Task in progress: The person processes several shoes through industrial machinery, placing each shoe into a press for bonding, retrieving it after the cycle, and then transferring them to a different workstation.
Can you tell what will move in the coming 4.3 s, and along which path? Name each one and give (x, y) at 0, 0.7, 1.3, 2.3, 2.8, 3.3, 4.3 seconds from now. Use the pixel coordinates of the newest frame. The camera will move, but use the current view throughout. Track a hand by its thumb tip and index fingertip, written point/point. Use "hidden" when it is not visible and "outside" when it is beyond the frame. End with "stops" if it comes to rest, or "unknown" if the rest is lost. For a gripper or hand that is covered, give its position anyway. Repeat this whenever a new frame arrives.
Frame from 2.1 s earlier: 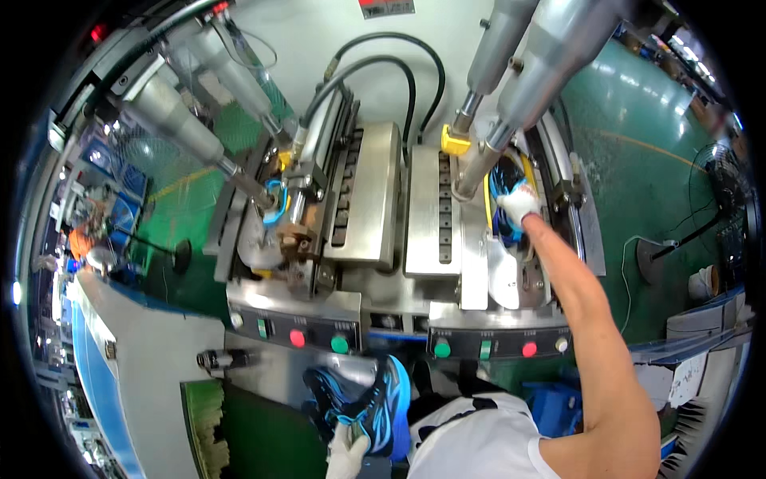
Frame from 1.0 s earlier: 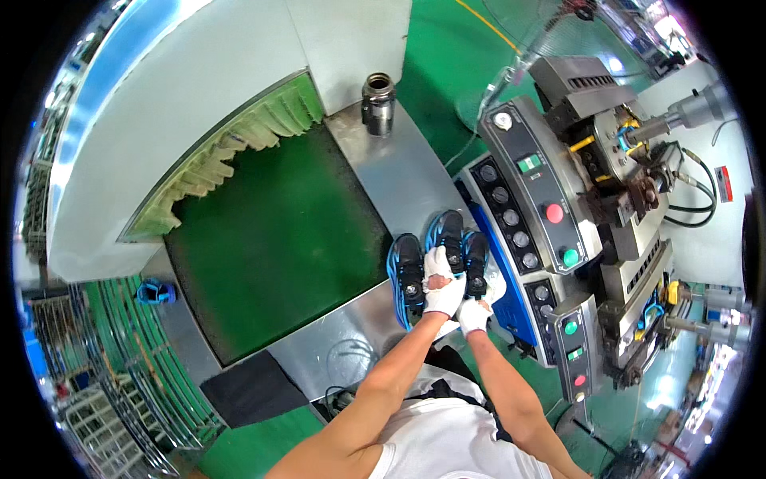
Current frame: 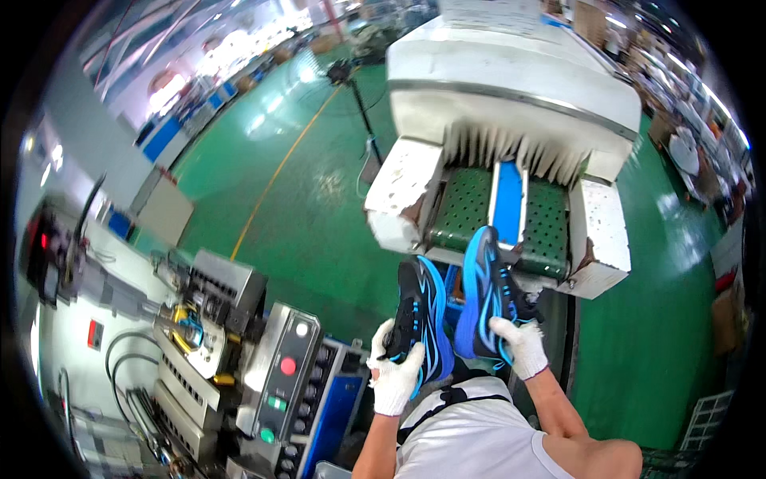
black and blue sneaker: (491, 299) (528, 164) hidden hidden hidden hidden hidden
black and blue sneaker: (421, 321) (462, 162) hidden hidden hidden hidden hidden
black and blue sneaker: (188, 321) (188, 321) (188, 321) (188, 321) (188, 321) (188, 321) outside
black and blue sneaker: hidden hidden hidden outside outside outside (226, 428)
left hand: (421, 347)/(394, 325) (462, 212)/(450, 195) outside outside outside outside outside
right hand: (493, 325)/(497, 308) (514, 175)/(519, 159) (363, 442)/(349, 435) outside outside outside (243, 425)/(239, 417)

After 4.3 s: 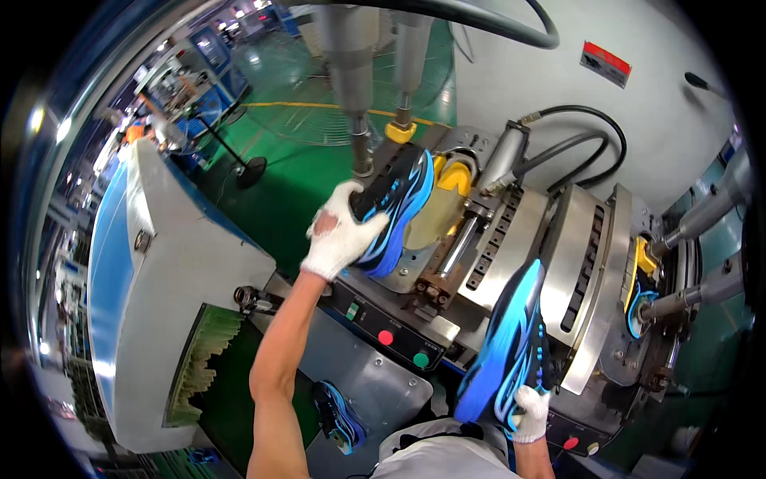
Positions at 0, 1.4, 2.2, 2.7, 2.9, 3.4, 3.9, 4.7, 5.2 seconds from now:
black and blue sneaker: (339, 417) (324, 423) (334, 435) stops
black and blue sneaker: (393, 210) (333, 403) stops
black and blue sneaker: (640, 311) (640, 311) (640, 311) (640, 311) (640, 311) (640, 311) (640, 311) (611, 330) (401, 420)
black and blue sneaker: (509, 347) (426, 190) stops
black and blue sneaker: hidden hidden hidden hidden (224, 404) (284, 447) outside (617, 440) (606, 282)
left hand: (382, 217)/(358, 191) (345, 432)/(327, 429) (191, 383)/(187, 383) (206, 388)/(204, 388) (213, 400)/(209, 396) (321, 440)/(318, 438) (597, 391)/(600, 357) (597, 337)/(584, 320) (384, 443)/(355, 431)
right hand: (516, 391)/(522, 371) (418, 344)/(405, 318) (368, 406)/(377, 392) (370, 407)/(377, 394) (368, 407)/(376, 391) (324, 459)/(323, 437) outside/(538, 476) (594, 462)/(606, 448) (601, 273)/(604, 274)

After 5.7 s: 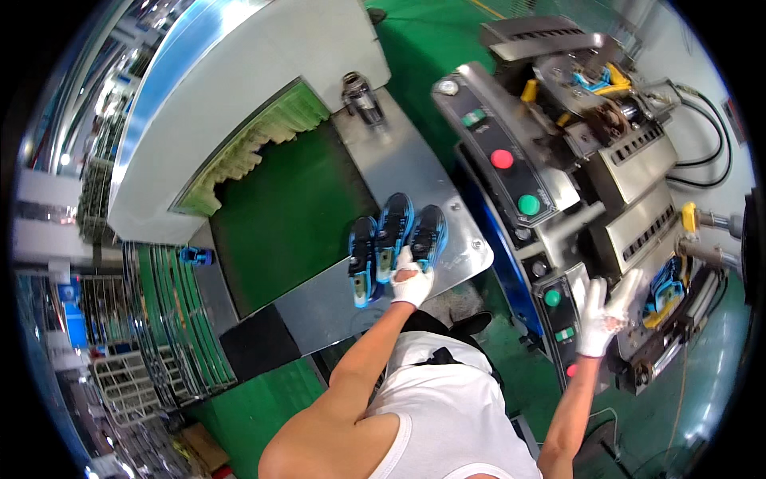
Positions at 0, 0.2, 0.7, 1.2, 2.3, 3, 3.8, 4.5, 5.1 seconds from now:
black and blue sneaker: (393, 235) (393, 235) (410, 229) (489, 377) outside hidden hidden hidden hidden
black and blue sneaker: (426, 239) (427, 241) (431, 237) (491, 419) outside hidden hidden hidden hidden
black and blue sneaker: (592, 81) (592, 81) (592, 81) (592, 81) (592, 81) (592, 81) (592, 81) (592, 81) (596, 110)
black and blue sneaker: hidden hidden hidden hidden hidden hidden (289, 151) (418, 262) (587, 314)
left hand: (430, 268)/(410, 250) (425, 275)/(404, 245) (418, 252)/(400, 227) (463, 390)/(487, 361) (516, 473)/(527, 470) (298, 200)/(293, 181) (278, 155)/(276, 152) (385, 252)/(401, 220) (584, 123)/(590, 90)
right hand: (600, 281)/(637, 271) (541, 297)/(565, 268) (433, 262)/(462, 253) (474, 420)/(484, 427) outside (491, 367)/(502, 369) (455, 337)/(467, 335) (435, 271)/(423, 265) (575, 330)/(577, 315)

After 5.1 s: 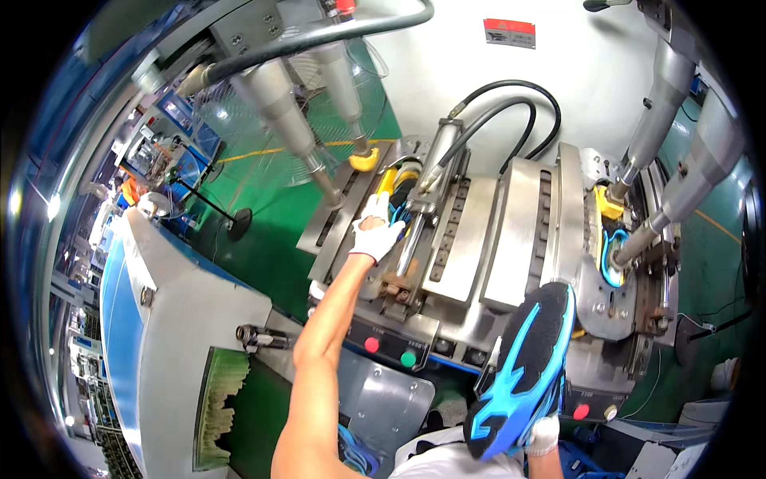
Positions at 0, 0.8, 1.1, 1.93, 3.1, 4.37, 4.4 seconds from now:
black and blue sneaker: (397, 206) (282, 333) (288, 443) (350, 428) stops
black and blue sneaker: (524, 371) (368, 245) (416, 209) (362, 215) stops
left hand: (400, 226)/(382, 193) (289, 356)/(267, 343) (306, 457)/(286, 453) (369, 454)/(352, 457) (218, 416)/(215, 419) (290, 447)/(283, 439) (300, 449)/(293, 440)
right hand: (511, 405)/(516, 379) (390, 243)/(388, 238) (414, 207)/(417, 204) (427, 354)/(413, 320) (392, 421)/(394, 403) (322, 461)/(319, 432) (318, 459)/(314, 431)

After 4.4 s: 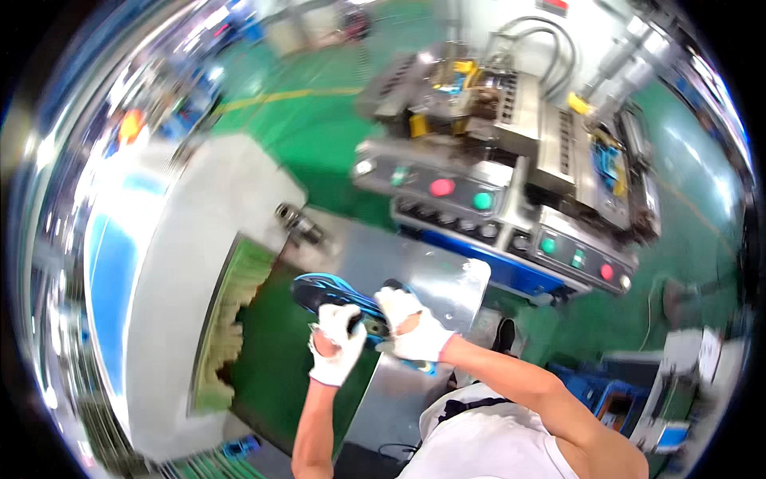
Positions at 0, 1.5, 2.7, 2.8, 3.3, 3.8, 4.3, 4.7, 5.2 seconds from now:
black and blue sneaker: (399, 320) (399, 320) (401, 316) (406, 310) (469, 305) (661, 378) (700, 399) (694, 408) hidden
black and blue sneaker: (606, 163) (555, 221) (440, 299) (444, 294) (506, 311) (651, 433) (658, 462) hidden hidden
black and blue sneaker: (347, 309) (617, 164) (622, 150) stops
left hand: (360, 327)/(355, 313) (537, 249)/(526, 241) (437, 324)/(404, 323) (441, 317)/(407, 318) (476, 333)/(448, 308) (635, 387)/(646, 352) (691, 410)/(698, 393) (566, 305)/(558, 298) (306, 346)/(289, 335)
right hand: (382, 340)/(382, 297) (622, 166)/(620, 164) (479, 307)/(486, 267) (460, 312)/(468, 281) (507, 327)/(514, 330) (631, 439)/(633, 441) (660, 461)/(654, 477) (609, 356)/(617, 346) (560, 346)/(564, 335)

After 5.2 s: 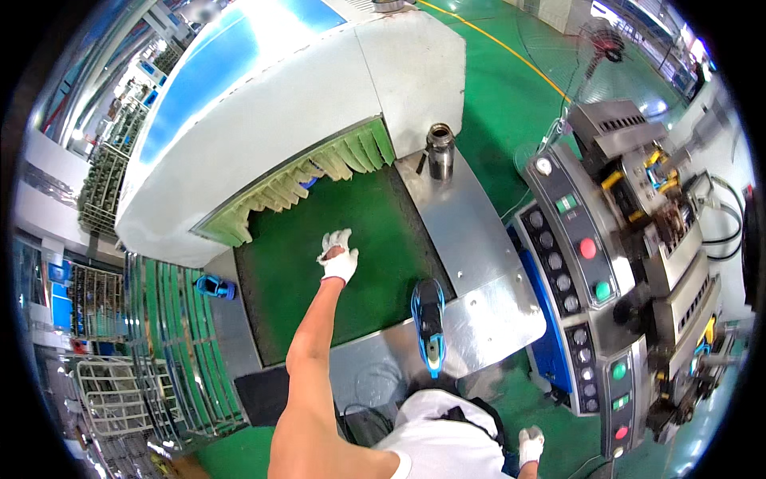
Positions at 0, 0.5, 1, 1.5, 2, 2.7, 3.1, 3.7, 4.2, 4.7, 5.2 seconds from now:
black and blue sneaker: (657, 177) (657, 177) (657, 177) (657, 177) (644, 188) (645, 171) (490, 275) (475, 289) (480, 302) stops
black and blue sneaker: (309, 182) (324, 169) (344, 189) (496, 291) (676, 338) (671, 287) (639, 193) (645, 191) (634, 179) (634, 179) hidden
left hand: (353, 253)/(347, 232) (318, 158)/(316, 154) (336, 212)/(330, 202) (457, 316)/(466, 274) (639, 195)/(640, 172) (643, 176)/(631, 138) (492, 293)/(471, 272) (486, 316)/(459, 302) (448, 310)/(427, 309) (318, 173)/(313, 164) (326, 165)/(318, 162)
right hand: (522, 432)/(532, 427) (534, 445)/(532, 449) (517, 410)/(526, 411) (515, 316)/(500, 311) (645, 390)/(646, 345) (655, 322)/(656, 315) (639, 180)/(641, 182) (643, 171)/(640, 176) (569, 295)/(585, 265) (490, 330)/(511, 310) (495, 340)/(517, 319)

